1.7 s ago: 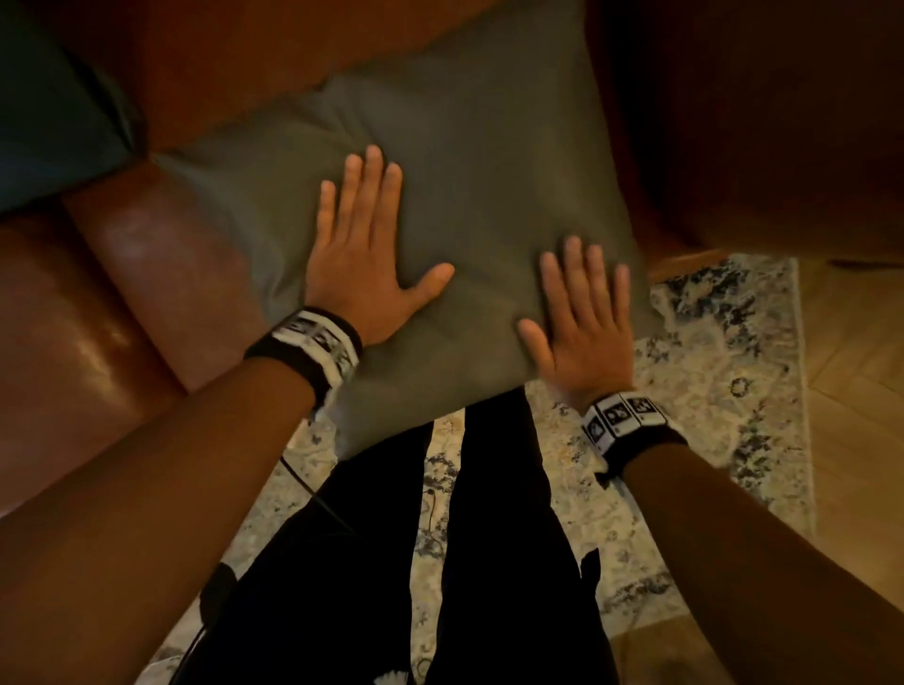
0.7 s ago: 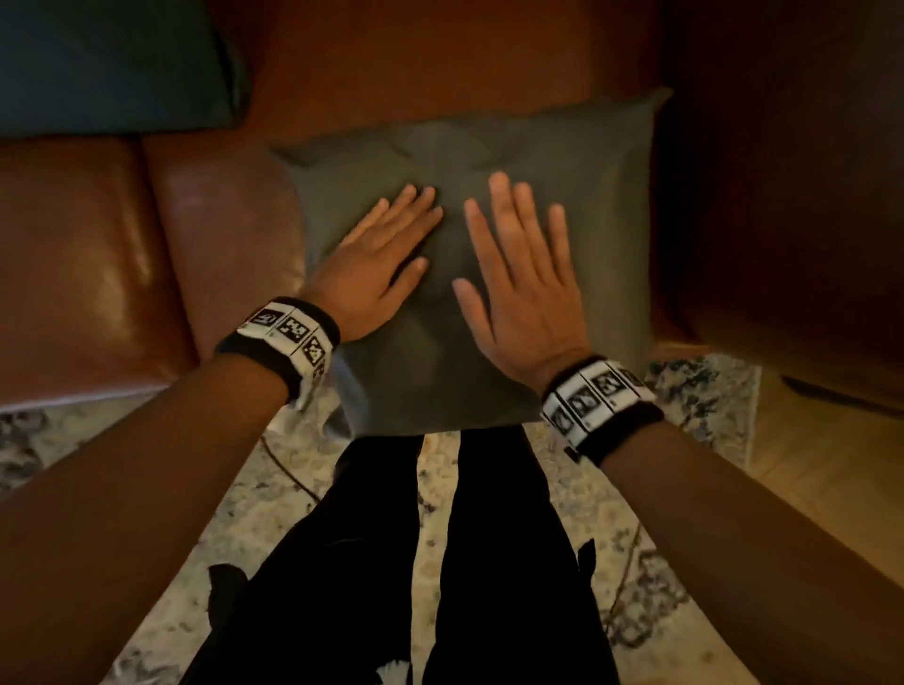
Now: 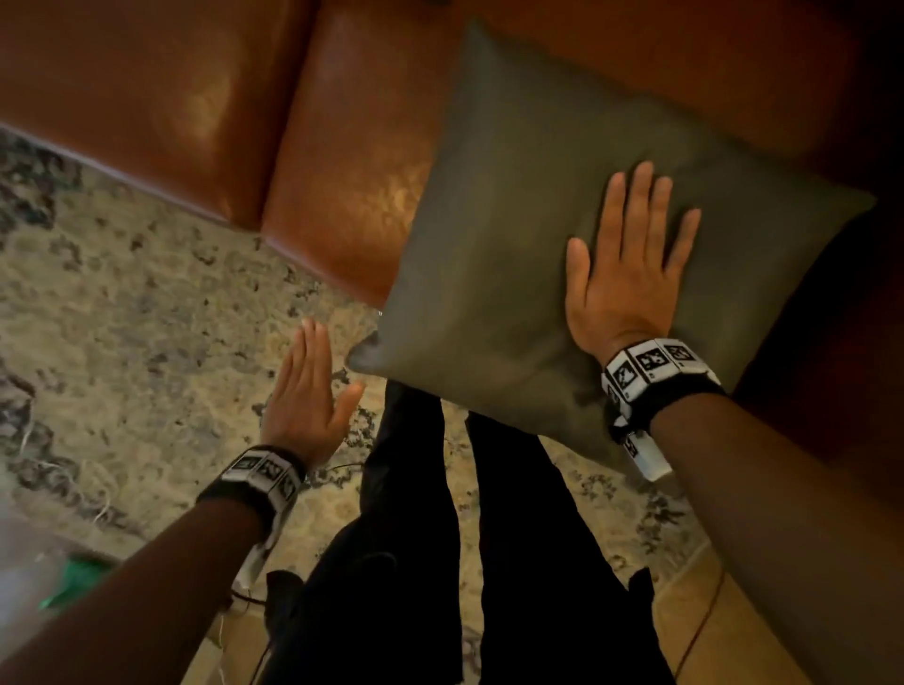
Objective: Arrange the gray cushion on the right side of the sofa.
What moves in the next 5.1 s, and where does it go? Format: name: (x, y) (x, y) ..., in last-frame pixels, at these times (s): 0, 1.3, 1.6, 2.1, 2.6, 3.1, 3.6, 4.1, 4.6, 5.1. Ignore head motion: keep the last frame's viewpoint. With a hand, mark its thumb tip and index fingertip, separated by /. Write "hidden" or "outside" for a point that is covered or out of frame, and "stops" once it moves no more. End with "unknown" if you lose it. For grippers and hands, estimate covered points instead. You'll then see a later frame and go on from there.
gray cushion: (582, 257) (606, 277) (598, 283) outside (596, 279) (603, 268) (612, 253) (607, 252) (615, 256) (613, 264)
left hand: (357, 378)/(317, 327) (409, 320)/(438, 271) (473, 179)/(461, 187) outside (452, 223)/(426, 227) (454, 182)/(423, 177) (512, 101)/(520, 38) (461, 62)/outside (512, 25)/(479, 13) (470, 201)/(461, 115)
right hand: (582, 238)/(631, 178) (653, 243)/(670, 196) (800, 289)/(798, 308) outside (725, 365)/(706, 374) (575, 243)/(651, 200) (573, 247)/(642, 211) (579, 234)/(647, 197) (574, 240)/(640, 202) (574, 239)/(633, 193)

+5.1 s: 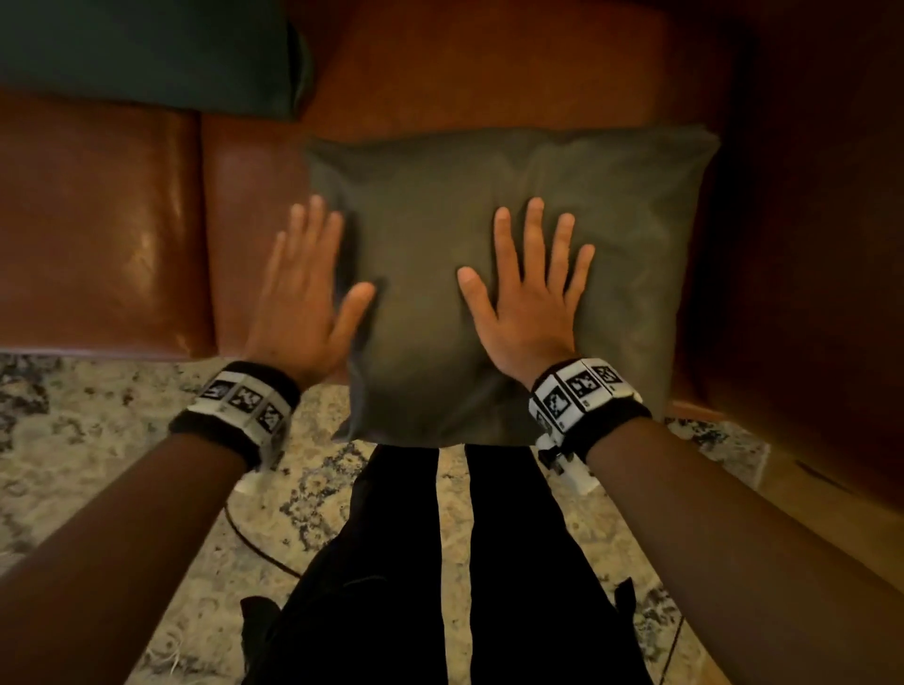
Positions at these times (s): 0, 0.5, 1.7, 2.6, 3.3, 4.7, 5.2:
gray cushion: (511, 282) (500, 290) (509, 287) (494, 278) (501, 295) (501, 304) (506, 302)
left hand: (362, 281)/(330, 214) (500, 296)/(482, 221) (519, 288)/(503, 213) (525, 275)/(506, 200) (453, 333)/(415, 258) (362, 483)/(322, 424) (368, 360)/(333, 318)
right hand: (467, 276)/(504, 217) (526, 201)/(529, 146) (608, 415)/(664, 409) (635, 438)/(694, 409) (499, 307)/(515, 243) (517, 308)/(531, 239) (649, 395)/(673, 368)

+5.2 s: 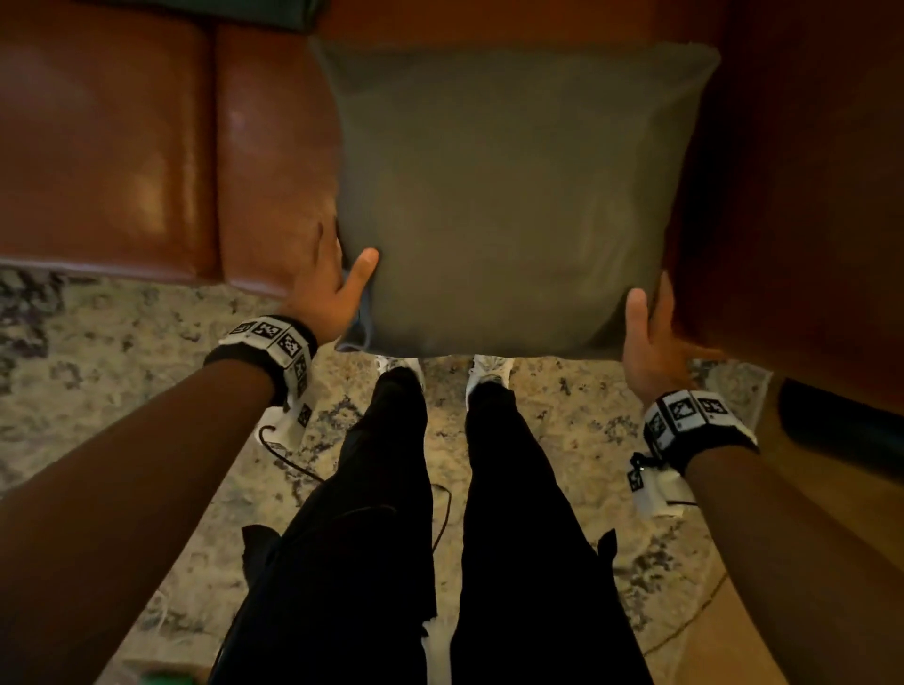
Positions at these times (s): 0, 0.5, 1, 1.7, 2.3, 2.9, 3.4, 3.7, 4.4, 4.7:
gray cushion: (504, 198) (476, 170) outside outside outside outside outside outside outside outside
left hand: (370, 249)/(338, 215) (248, 83)/(305, 156) (378, 80)/outside outside outside outside outside outside outside outside
right hand: (637, 290)/(661, 276) (899, 180)/(698, 258) (711, 41)/(782, 3) outside outside outside outside outside outside outside

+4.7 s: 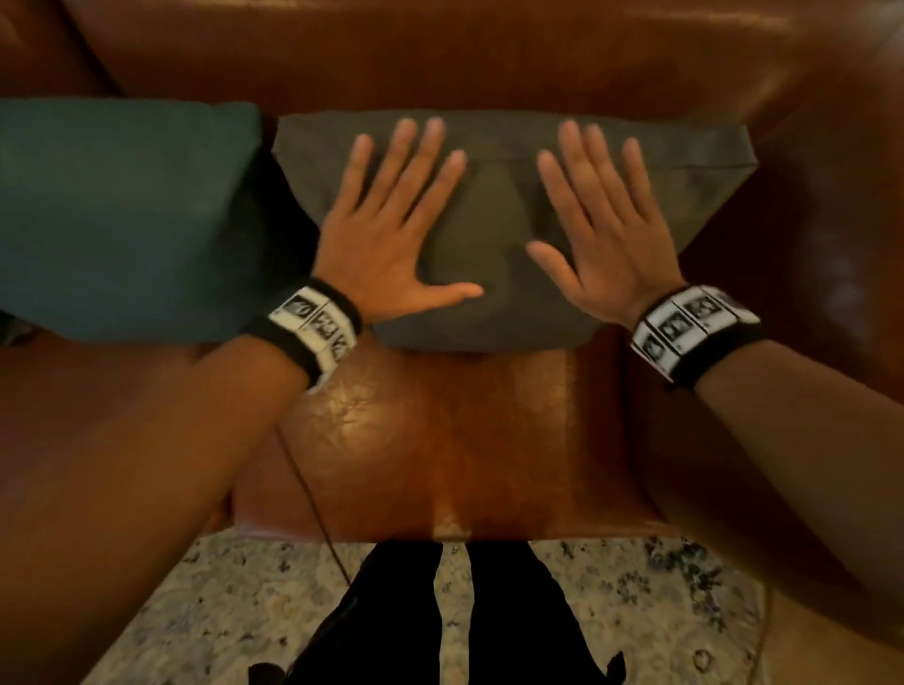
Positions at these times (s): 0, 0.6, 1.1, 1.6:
left hand: (472, 277)/(441, 155) (429, 360)/(446, 327) (411, 343)/(413, 339) (456, 348)/(447, 343)
right hand: (539, 235)/(561, 151) (546, 291)/(527, 258) (572, 350)/(569, 348) (546, 335)/(549, 338)

